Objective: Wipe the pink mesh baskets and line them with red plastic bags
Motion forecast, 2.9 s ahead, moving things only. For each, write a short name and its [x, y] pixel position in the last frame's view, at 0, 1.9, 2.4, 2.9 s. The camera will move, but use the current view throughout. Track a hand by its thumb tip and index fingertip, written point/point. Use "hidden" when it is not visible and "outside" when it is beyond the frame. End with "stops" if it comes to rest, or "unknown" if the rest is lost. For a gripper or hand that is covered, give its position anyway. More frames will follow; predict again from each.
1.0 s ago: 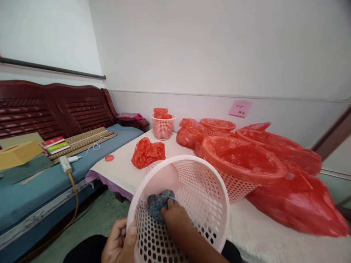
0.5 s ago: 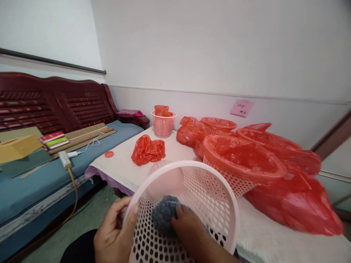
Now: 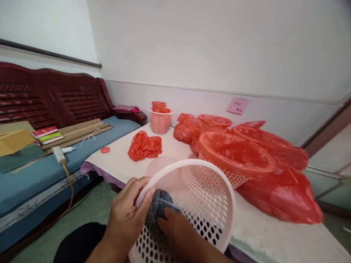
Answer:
gray speckled cloth: [160, 208] hidden [158, 217] [162, 195]

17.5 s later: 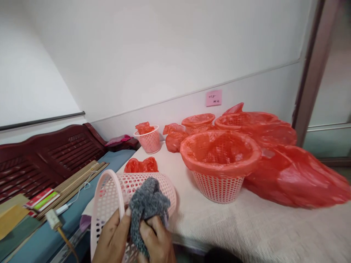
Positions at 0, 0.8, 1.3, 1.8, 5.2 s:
pink mesh basket: [131, 208] [138, 208] [143, 208] [139, 208] [146, 205]
gray speckled cloth: [148, 207] [152, 214] [184, 199] [186, 199] hidden
left hand: [134, 209]/[137, 205] [138, 178]/[150, 175] unknown
right hand: [146, 251]/[133, 221] [140, 253]/[145, 215] [173, 208]/[172, 189] [184, 198]/[181, 188] unknown

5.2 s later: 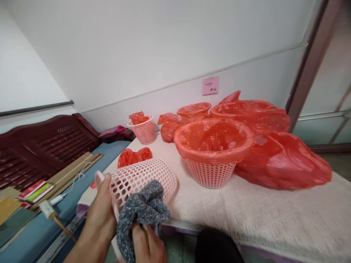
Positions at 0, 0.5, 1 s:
pink mesh basket: [137, 194] [131, 203] [131, 198]
gray speckled cloth: hidden [163, 197] [177, 185]

